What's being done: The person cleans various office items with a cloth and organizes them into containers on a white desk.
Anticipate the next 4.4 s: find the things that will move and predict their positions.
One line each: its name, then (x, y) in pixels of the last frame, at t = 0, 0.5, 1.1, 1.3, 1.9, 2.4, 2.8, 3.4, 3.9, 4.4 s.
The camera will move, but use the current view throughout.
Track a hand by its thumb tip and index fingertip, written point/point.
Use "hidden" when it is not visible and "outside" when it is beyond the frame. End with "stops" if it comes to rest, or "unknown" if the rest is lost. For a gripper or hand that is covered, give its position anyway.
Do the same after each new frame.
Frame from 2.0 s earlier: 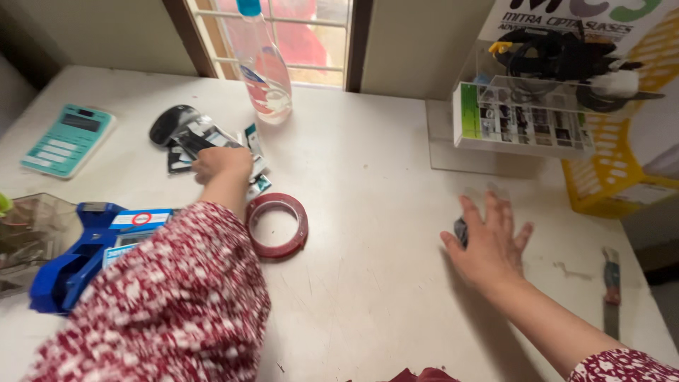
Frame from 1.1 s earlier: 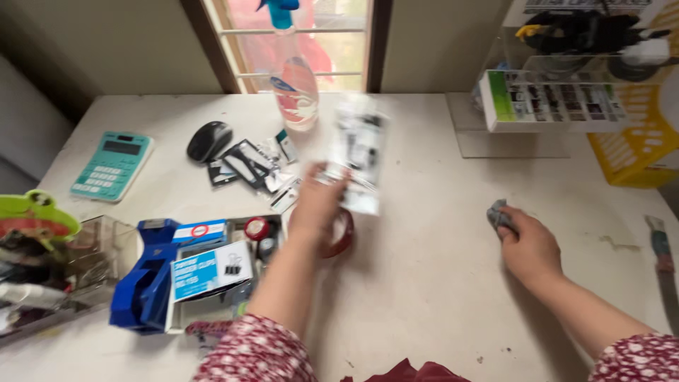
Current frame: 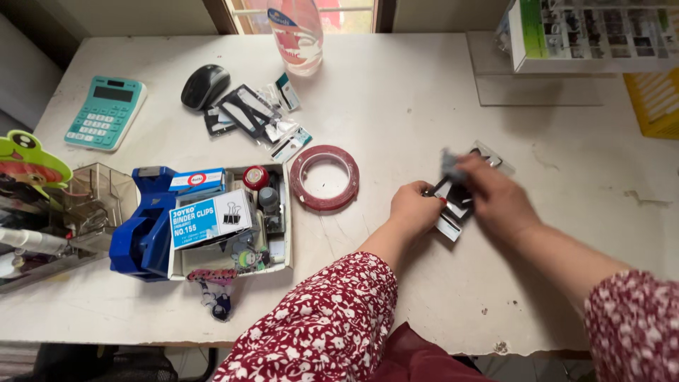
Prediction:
gray cleaning cloth: (453, 167) (473, 172) (509, 188) (569, 153) (499, 192) (520, 183) (519, 161) (601, 199) (610, 203) (610, 203)
packaged black ID card holder: (459, 197) (468, 202) (478, 199) (519, 165) (494, 195) (494, 194) (491, 198) (497, 181) (564, 148) (529, 118)
left hand: (441, 201)/(438, 195) (445, 200)/(438, 192) (448, 205)/(446, 191) (470, 195)/(482, 177) (490, 251)/(483, 216) (485, 248)/(480, 213) (482, 241)/(477, 208) (485, 201)/(476, 191) (529, 142)/(533, 142) (495, 118)/(471, 109)
right hand: (474, 185)/(460, 167) (489, 198)/(467, 176) (500, 217)/(462, 192) (578, 164)/(563, 133) (503, 211)/(488, 188) (495, 201)/(474, 183) (521, 182)/(505, 163) (592, 228)/(592, 194) (568, 172)/(550, 171) (549, 126)/(548, 130)

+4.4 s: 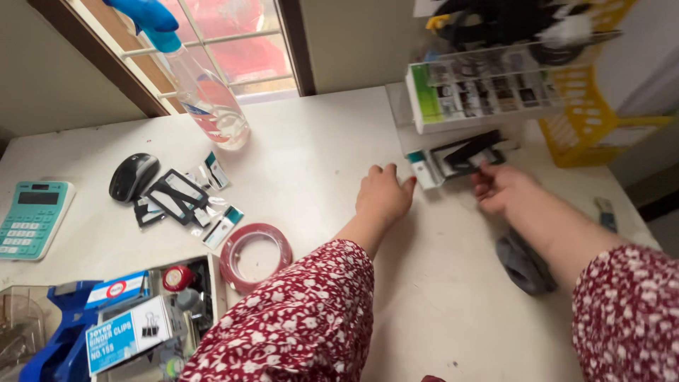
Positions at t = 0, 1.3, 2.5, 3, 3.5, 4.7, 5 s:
gray cleaning cloth: (523, 263) (523, 263) (503, 237) (396, 248) (381, 258) (435, 241) (402, 237)
packaged black ID card holder: (463, 157) (473, 137) stops
packaged black ID card holder: (180, 198) (180, 198) (396, 215) (405, 250) (403, 252) (403, 250) (386, 251)
left hand: (414, 178)/(394, 168) (232, 142)/(205, 139) (389, 227)/(374, 203) (400, 275)/(398, 241) (392, 273)/(394, 247) (387, 283)/(397, 266) (384, 294)/(392, 269)
right hand: (483, 163)/(482, 167) (445, 169)/(444, 180) (500, 243)/(498, 222) (418, 271)/(395, 244) (403, 274)/(384, 248) (440, 245)/(443, 226) (414, 251)/(404, 235)

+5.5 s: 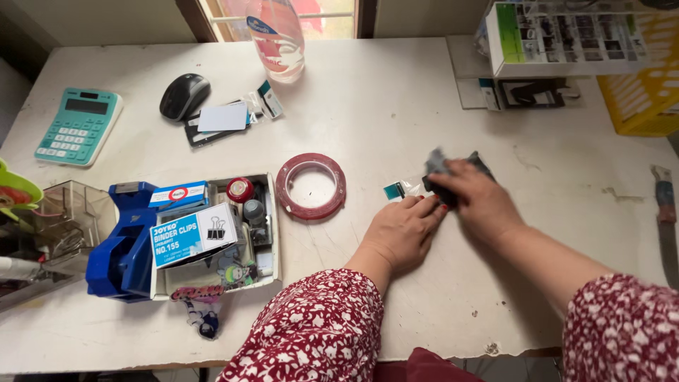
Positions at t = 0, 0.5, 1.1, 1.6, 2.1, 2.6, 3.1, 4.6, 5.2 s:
gray cleaning cloth: (446, 168) (447, 175) (499, 150) (456, 145) (467, 120) (427, 213) (497, 212) stops
packaged black ID card holder: (437, 185) (447, 178) (448, 177) (449, 178) (436, 183) (438, 173) (451, 159) (537, 96) (532, 89)
left hand: (434, 229)/(441, 208) (423, 225)/(433, 206) (410, 190)/(414, 186) (396, 176)/(398, 179) (387, 181)/(392, 184) (388, 180)/(394, 183) (408, 157)/(412, 155) (479, 105)/(464, 101) (476, 108)/(458, 102)
right hand: (460, 195)/(438, 176) (458, 210)/(437, 184) (501, 163)/(499, 139) (433, 185)/(416, 167) (490, 149)/(465, 129) (451, 230)/(438, 216) (521, 170)/(510, 174) (563, 93)/(584, 94) (571, 113)/(585, 109)

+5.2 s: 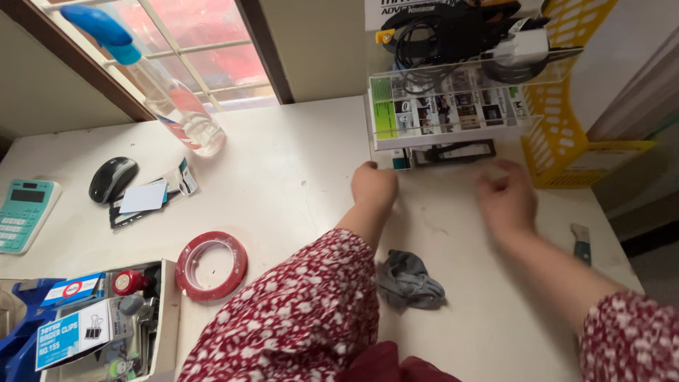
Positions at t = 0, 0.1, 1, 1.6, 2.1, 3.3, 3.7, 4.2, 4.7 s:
gray cleaning cloth: (408, 281) (408, 281) (319, 233) (317, 232) (328, 236) (328, 236) (328, 236) (328, 236) hidden
small stack of white plastic cards: (143, 197) (143, 197) (143, 197) (157, 200) (240, 192) (273, 346) outside outside outside
left hand: (386, 173)/(374, 165) (368, 180)/(359, 172) (185, 199)/(168, 179) (168, 211)/(150, 181) (231, 184)/(248, 177) (235, 327)/(272, 300) (1, 361)/outside outside outside
right hand: (475, 175)/(494, 168) (440, 198)/(455, 191) (319, 254)/(324, 230) (316, 249)/(322, 228) (280, 205)/(294, 209) (269, 344)/(276, 311) outside/(13, 355) outside outside

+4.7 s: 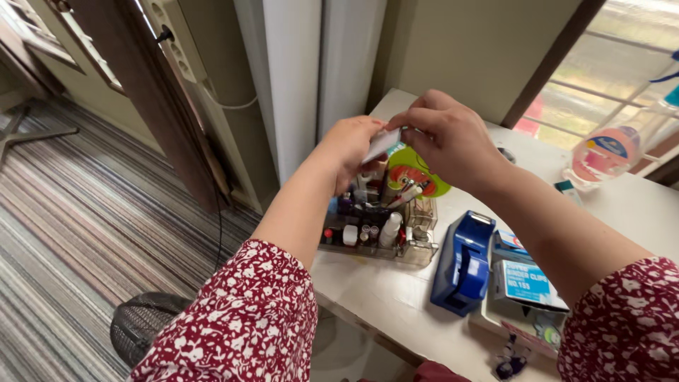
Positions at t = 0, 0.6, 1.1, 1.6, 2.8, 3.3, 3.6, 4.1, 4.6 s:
small stack of white plastic cards: (382, 144) (372, 119) (359, 157) (355, 169) hidden hidden hidden hidden hidden
left hand: (376, 125)/(387, 129) (352, 163)/(348, 160) (341, 169)/(343, 165) (331, 162)/(331, 168) (331, 159)/(334, 185) (325, 156)/(338, 184) (322, 158)/(337, 183) (345, 93)/(361, 109) (586, 197)/(574, 193)
right hand: (405, 138)/(394, 128) (392, 124)/(392, 113) (373, 153)/(365, 146) (376, 166)/(366, 161) (384, 173)/(375, 180) (390, 173)/(377, 183) (388, 172)/(377, 183) (431, 123)/(423, 116) (643, 235)/(635, 226)

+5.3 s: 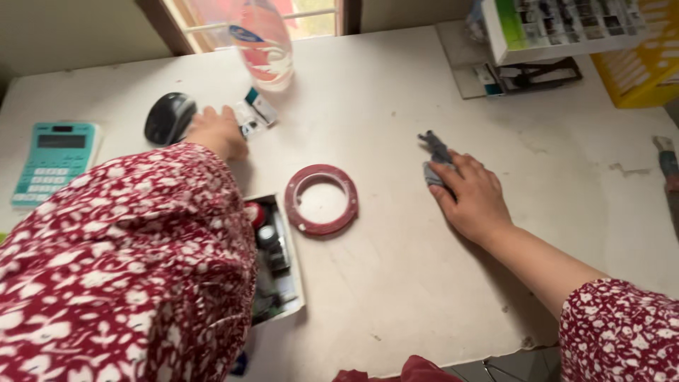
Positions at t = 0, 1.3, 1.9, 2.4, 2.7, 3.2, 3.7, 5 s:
gray cleaning cloth: (436, 159) (460, 135) (409, 193) (504, 161) (541, 115) (526, 100) (623, 151) (546, 144)
packaged black ID card holder: (236, 122) (438, 172) (411, 185) (454, 160) (487, 162) (458, 142) (487, 108) (449, 150)
left hand: (240, 149)/(225, 116) (426, 115)/(477, 122) (386, 144)/(429, 154) (455, 116)/(507, 120) (507, 120)/(561, 116) (482, 106)/(511, 95) (528, 100)/(495, 107) (465, 104)/(515, 104)
right hand: (435, 189)/(435, 165) (462, 150)/(451, 110) (415, 225)/(405, 182) (552, 169)/(527, 117) (564, 137)/(547, 107) (556, 140)/(536, 108) (612, 97)/(572, 101) (582, 177)/(555, 150)

